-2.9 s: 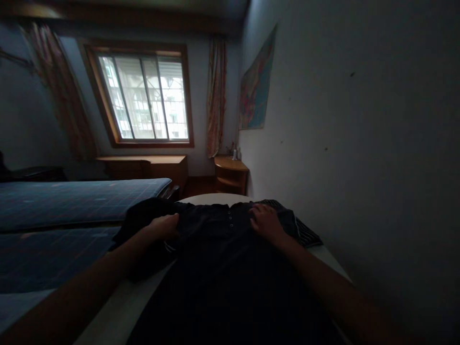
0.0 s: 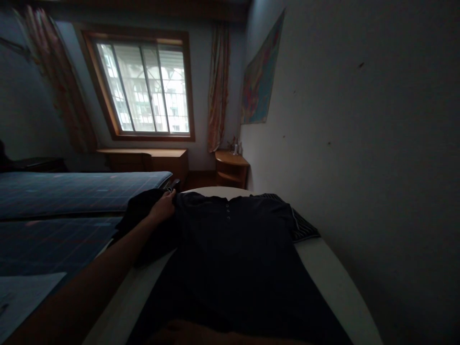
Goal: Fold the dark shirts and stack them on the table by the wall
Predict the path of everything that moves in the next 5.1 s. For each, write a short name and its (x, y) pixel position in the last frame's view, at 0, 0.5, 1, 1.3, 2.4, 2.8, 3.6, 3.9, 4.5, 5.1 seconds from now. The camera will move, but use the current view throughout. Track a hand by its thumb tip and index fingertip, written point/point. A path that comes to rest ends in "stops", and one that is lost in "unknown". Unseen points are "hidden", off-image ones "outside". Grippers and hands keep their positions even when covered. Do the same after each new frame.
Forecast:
left hand: (172, 203)/(176, 190) (168, 207)/(174, 193) (178, 205)/(174, 194) (206, 209)/(207, 196) (210, 206)/(212, 199) (214, 206)/(212, 206) (211, 207)/(213, 202) (218, 211)/(218, 205) (225, 217)/(224, 210) (223, 218)/(224, 209)

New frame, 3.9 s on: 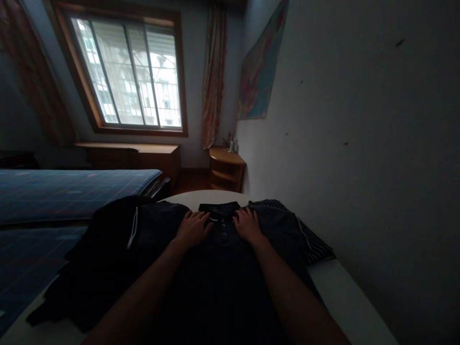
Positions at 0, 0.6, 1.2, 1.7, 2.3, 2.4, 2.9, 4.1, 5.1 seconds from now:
navy polo shirt with white trim: (223, 276) (223, 275) (226, 279) (230, 283) stops
left hand: (211, 222)/(211, 215) (219, 231)/(218, 220) (217, 232)/(218, 220) (217, 231)/(219, 221) (241, 223)/(241, 216) (243, 222)/(242, 215) (249, 216)/(250, 211) (257, 220)/(257, 204) (243, 229)/(244, 215)
right hand: (234, 217)/(235, 211) (278, 209)/(279, 206) (296, 217)/(296, 218) (298, 217)/(295, 208) (266, 240)/(255, 209) (266, 245)/(253, 217) (285, 237)/(277, 233) (295, 237)/(293, 242) (286, 243)/(284, 241)

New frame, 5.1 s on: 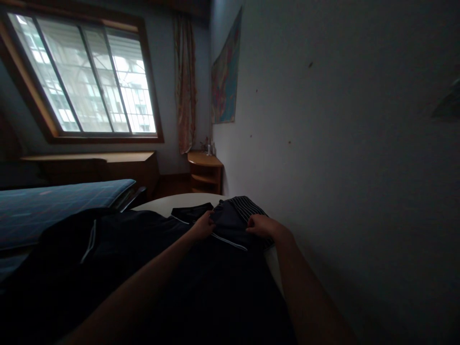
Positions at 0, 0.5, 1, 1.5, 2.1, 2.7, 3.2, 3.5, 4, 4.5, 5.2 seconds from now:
navy polo shirt with white trim: (200, 278) (200, 280) (194, 281) (190, 279) (188, 275) (189, 270) (189, 270) (189, 270) (188, 273) (189, 278) (187, 279)
left hand: (213, 226)/(215, 214) (222, 243)/(222, 227) (185, 259)/(189, 244) (114, 231)/(102, 221) (109, 234)/(111, 223) (109, 238)/(109, 224) (99, 236)/(102, 222) (100, 233)/(102, 219) (112, 226)/(111, 211) (121, 221)/(113, 203) (106, 225)/(102, 207)
right hand: (249, 232)/(248, 231) (245, 227)/(246, 228) (237, 219)/(236, 215) (204, 243)/(203, 231) (181, 219)/(181, 219) (170, 208)/(171, 207) (172, 211)/(170, 206) (169, 210)/(170, 206) (93, 344)/(97, 335) outside outside

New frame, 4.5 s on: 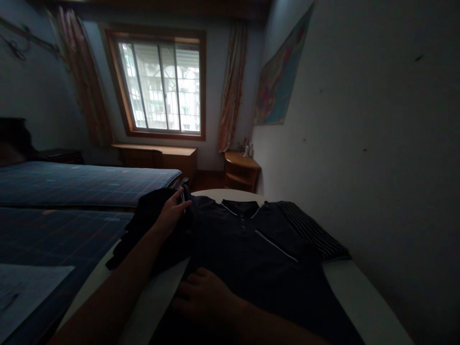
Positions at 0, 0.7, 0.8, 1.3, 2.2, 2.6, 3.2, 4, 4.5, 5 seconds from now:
navy polo shirt with white trim: (246, 265) (245, 265) (245, 265) (246, 266) (241, 263) (236, 261) (244, 269) (251, 270) (248, 267) (253, 269)
left hand: (193, 201)/(185, 186) (180, 203)/(177, 188) (179, 203)/(175, 191) (190, 205)/(193, 192) (190, 229)/(191, 223) (186, 227)/(188, 222) (190, 229)/(192, 223) (207, 245)/(214, 238) (207, 252)/(216, 250) (229, 270)/(233, 259)
right hand: (177, 309)/(174, 304) outside/(147, 333) outside/(148, 335) outside (218, 202)/(218, 202) (213, 200)/(212, 197) (205, 240)/(206, 229) (218, 225)/(214, 221) (212, 213)/(213, 212) (230, 210)/(228, 203)

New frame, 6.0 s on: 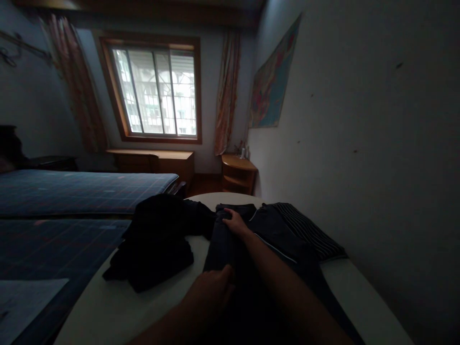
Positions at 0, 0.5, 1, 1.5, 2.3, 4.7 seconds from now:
navy polo shirt with white trim: (253, 272) (252, 281) (255, 285) (254, 290) (256, 287) (257, 288)
left hand: (229, 288)/(233, 283) (213, 258)/(221, 248) (217, 276)/(227, 254) (219, 268)/(225, 252) (212, 263)/(222, 254) (240, 248)/(243, 240)
right hand: (224, 220)/(223, 208) (228, 244)/(235, 246) (236, 247)/(235, 239) (236, 272)/(236, 250) outside outside

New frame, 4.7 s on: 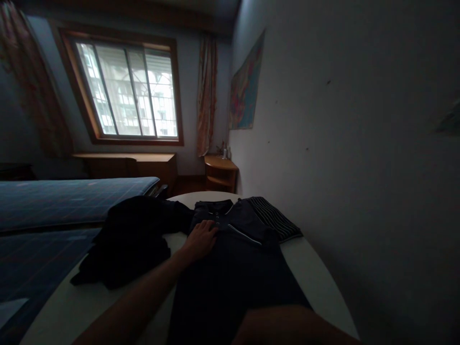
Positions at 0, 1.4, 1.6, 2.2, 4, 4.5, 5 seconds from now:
navy polo shirt with white trim: (227, 268) (232, 267) (231, 266) (232, 267) (216, 265) (219, 262) (217, 255)
left hand: (216, 239)/(219, 231) (251, 212)/(253, 208) (248, 213)/(252, 211) (243, 208)/(245, 208) (227, 227)/(230, 218) (224, 234)/(230, 228) (223, 234)/(229, 227)
right hand: outside (264, 240)/(257, 235) (266, 245)/(257, 239) (280, 264)/(278, 257) unknown

